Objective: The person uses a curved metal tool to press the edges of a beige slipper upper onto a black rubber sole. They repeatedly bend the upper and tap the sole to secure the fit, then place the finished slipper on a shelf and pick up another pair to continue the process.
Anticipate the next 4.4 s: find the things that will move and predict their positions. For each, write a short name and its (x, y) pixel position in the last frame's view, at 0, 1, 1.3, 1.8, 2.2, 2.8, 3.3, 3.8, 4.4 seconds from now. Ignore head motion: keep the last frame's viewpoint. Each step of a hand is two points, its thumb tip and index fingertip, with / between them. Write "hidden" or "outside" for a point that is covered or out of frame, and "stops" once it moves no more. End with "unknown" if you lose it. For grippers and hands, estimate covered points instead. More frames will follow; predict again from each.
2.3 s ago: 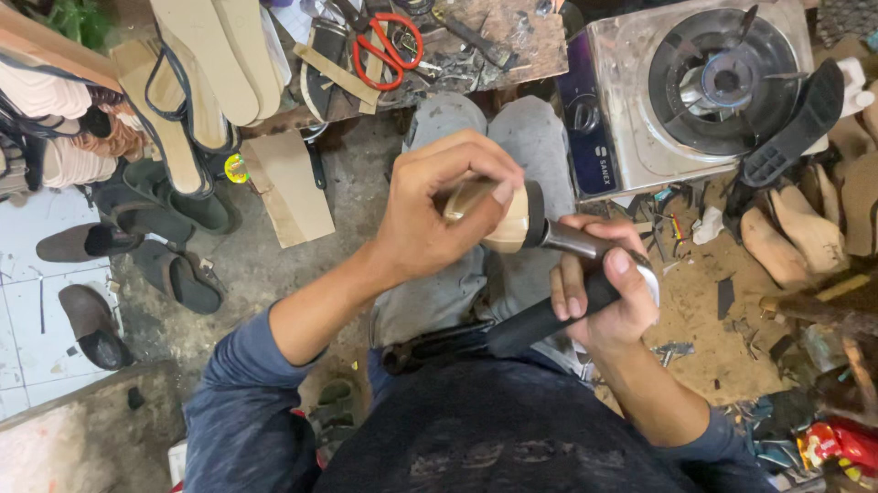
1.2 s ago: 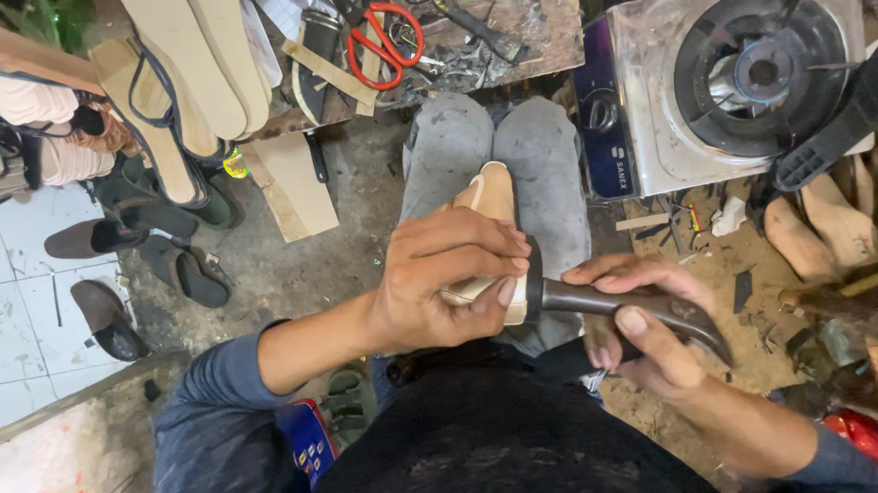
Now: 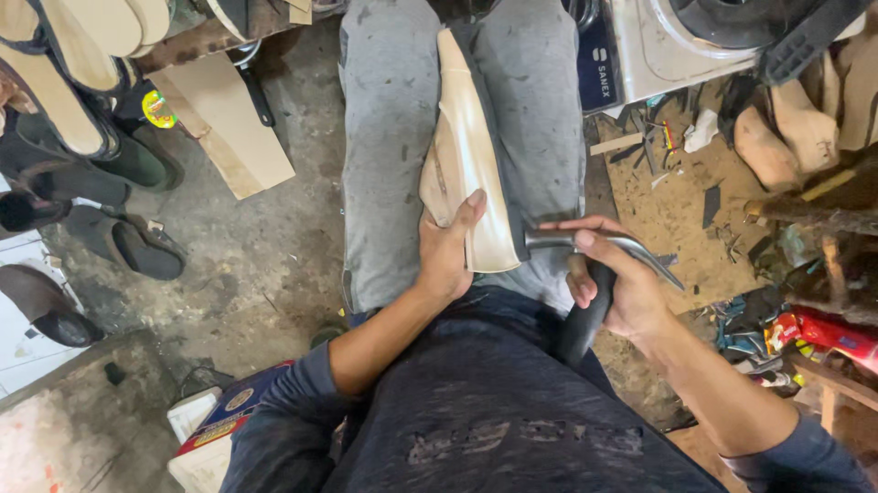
metal cobbler's hammer with black handle: (601, 249) (583, 193) (586, 152) (583, 84) (583, 11) (547, 305) (547, 305) (547, 305) (540, 294)
beige slipper with black sole: (469, 157) (468, 153) (475, 155) (478, 158) (472, 154) (468, 151) (475, 29) (471, 27) (444, 62)
left hand: (477, 200)/(465, 174) (485, 203)/(469, 177) (489, 203)/(474, 178) (488, 205)/(480, 182) (480, 193)/(472, 167) (423, 208)/(427, 132) (412, 129)/outside (416, 134)/outside (371, 40)/(318, 8)
right hand: (588, 236)/(568, 230) (550, 181)/(542, 175) (559, 142)/(550, 137) (532, 75)/(530, 71) (502, 51)/(506, 50) (578, 176)/(615, 113) (604, 87)/outside (597, 73)/outside (550, 302)/(526, 286)

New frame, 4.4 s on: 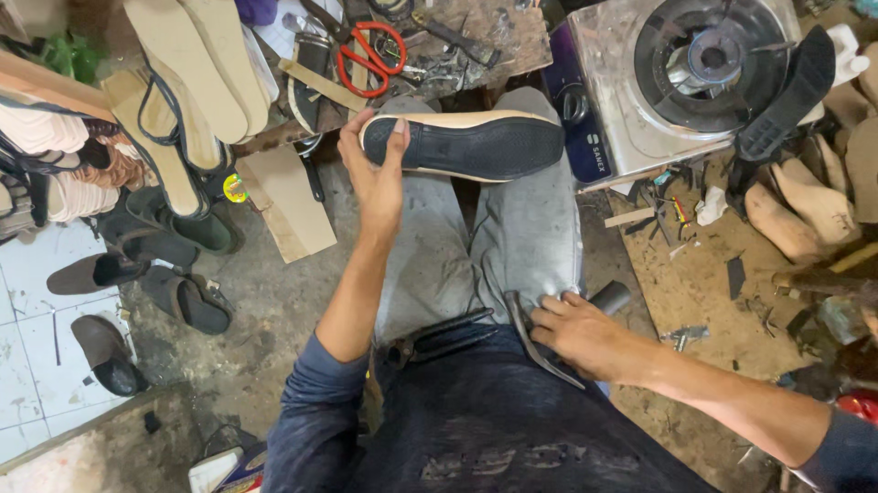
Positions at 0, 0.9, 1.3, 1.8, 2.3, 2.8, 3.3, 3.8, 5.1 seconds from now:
metal cobbler's hammer with black handle: (551, 342) (618, 155) (577, 136) (497, 131) (501, 138) (590, 122) (505, 160) (679, 272) (701, 172)
beige slipper with black sole: (464, 145) (481, 150) (472, 145) (455, 141) (447, 143) (459, 137) (454, 128) (481, 115) (481, 125)
left hand: (407, 130)/(369, 110) (420, 133)/(393, 113) (428, 133)/(397, 111) (422, 133)/(388, 116) (399, 131)/(379, 116) (399, 124)/(378, 108) (415, 113)/(392, 99) (417, 115)/(391, 105) (419, 121)/(389, 97)
right hand: (564, 353)/(540, 337) (571, 168)/(559, 144) (538, 162)/(529, 136) (472, 155)/(459, 126) (464, 154)/(455, 129) (553, 136)/(549, 115) (467, 158)/(484, 141) (631, 276)/(614, 203) (665, 181)/(639, 187)

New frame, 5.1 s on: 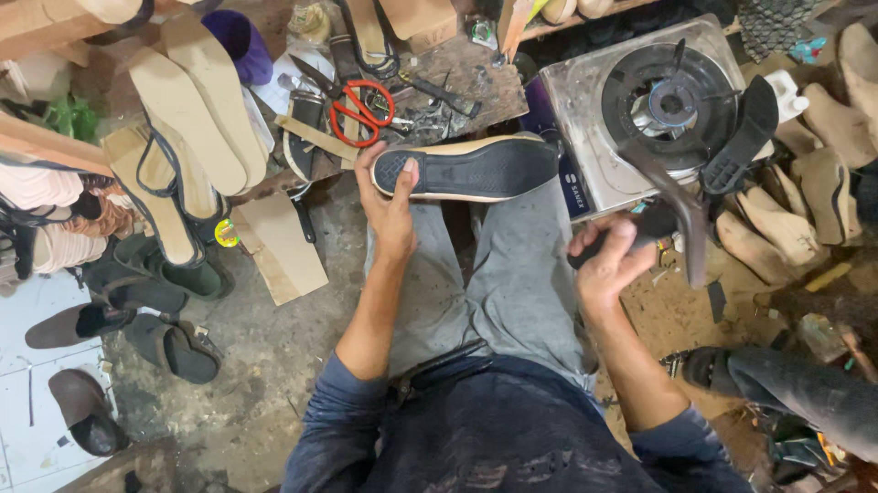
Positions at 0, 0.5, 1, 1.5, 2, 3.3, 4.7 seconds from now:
metal cobbler's hammer with black handle: (669, 208) (692, 293) (521, 229) (487, 218) (553, 367) stops
beige slipper with black sole: (466, 168) (476, 164) (479, 167) (481, 171) (468, 182) (470, 217) outside
left hand: (408, 167)/(379, 146) (377, 158)/(394, 142) (378, 157)/(399, 143) (379, 161)/(399, 146) (349, 169)/(404, 143) (491, 243)/(461, 164) outside
right hand: (639, 216)/(617, 222) (608, 301)/(613, 246) (481, 235)/(484, 211) (469, 240)/(473, 226) (562, 254)/(575, 225) (479, 233)/(505, 164) (513, 221)/(511, 196)

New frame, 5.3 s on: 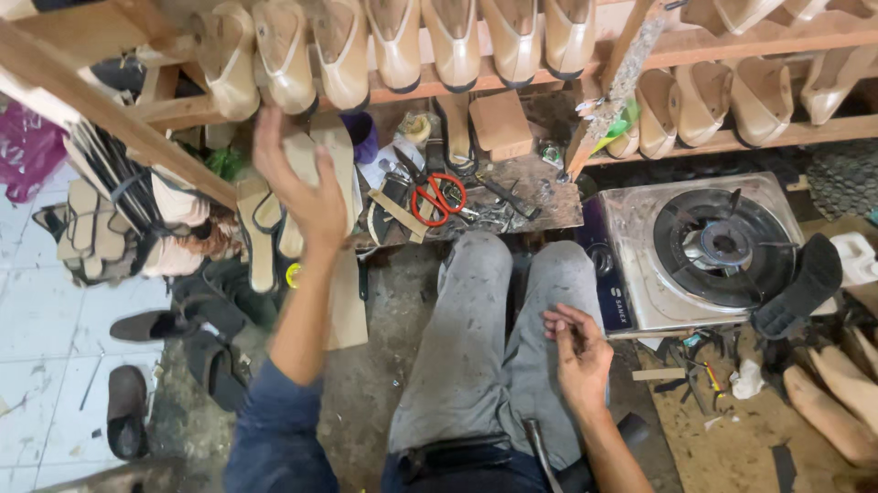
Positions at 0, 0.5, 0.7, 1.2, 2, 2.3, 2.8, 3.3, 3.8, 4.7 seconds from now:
beige slipper upper on a last: (829, 82) (829, 82) (829, 82) (829, 82) (829, 82) (829, 82) (829, 82) (829, 82) (829, 82) outside
left hand: (320, 150)/(275, 113) (490, 319)/(494, 293) (493, 320)/(497, 295) (366, 271)/(450, 230) (380, 261)/(473, 223) (390, 257)/(487, 219) (409, 241)/(499, 217) (494, 310)/(485, 261) (482, 315)/(478, 269) (487, 315)/(483, 269)
right hand: (558, 320)/(557, 305) (539, 323)/(536, 310) (538, 325)/(535, 312) (860, 408)/(757, 272) outside/(840, 293) outside/(850, 287) outside/(786, 266) (769, 285)/(755, 275) (836, 138)/outside outside

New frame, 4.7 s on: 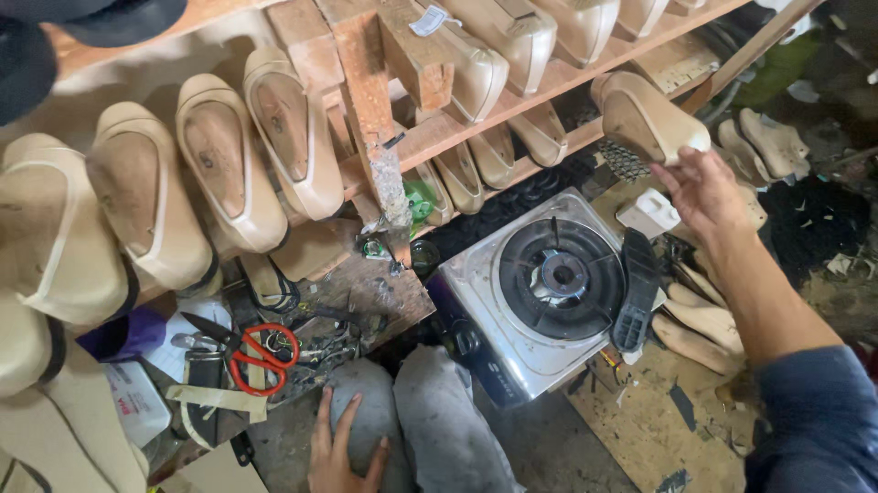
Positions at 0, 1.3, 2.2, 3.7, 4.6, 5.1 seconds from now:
beige slipper upper on a last: (648, 120) (350, 423) outside outside outside outside
black rubber sole: (637, 290) (634, 266) (591, 184) (580, 223) (572, 229) (473, 322)
left hand: (382, 443)/(354, 398) (303, 394)/(327, 348) (325, 428)/(303, 389) (349, 472)/(323, 419) (350, 478)/(323, 421) (305, 469)/(288, 426)
right hand: (683, 149)/(681, 139) (607, 285)/(632, 257) (575, 202)/(598, 168) (569, 238)/(592, 196) (553, 253)/(578, 213) (492, 330)/(478, 289)

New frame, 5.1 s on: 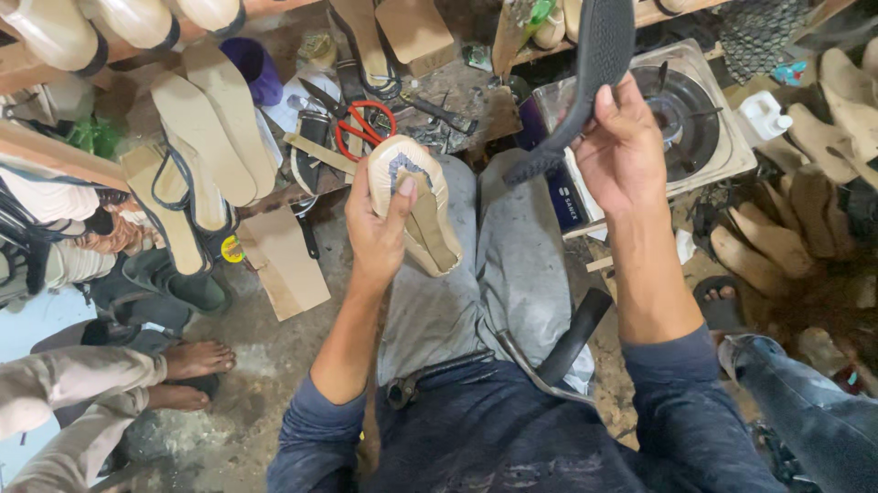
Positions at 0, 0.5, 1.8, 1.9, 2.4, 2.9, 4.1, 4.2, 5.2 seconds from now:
beige slipper upper on a last: (414, 203) (424, 206) (403, 192) (409, 190) (406, 192) (408, 193) (356, 215) (356, 214) (445, 194)
black rubber sole: (587, 82) (613, 123) (440, 232) (439, 227) (441, 226) (439, 225) (369, 245) (369, 245) (466, 221)
left hand: (411, 182)/(399, 151) (427, 191)/(412, 159) (415, 199)/(398, 143) (427, 197)/(402, 143) (426, 190)/(410, 148) (421, 191)/(410, 155) (317, 206)/(325, 181) (317, 207)/(324, 182) (417, 224)/(364, 201)
right hand: (606, 89)/(596, 59) (633, 97)/(553, 70) (460, 230)/(463, 219) (459, 227)/(462, 214) (463, 226)/(465, 212) (459, 230)/(462, 220) (405, 252)/(414, 267) (404, 252)/(415, 268) (568, 247)/(534, 223)

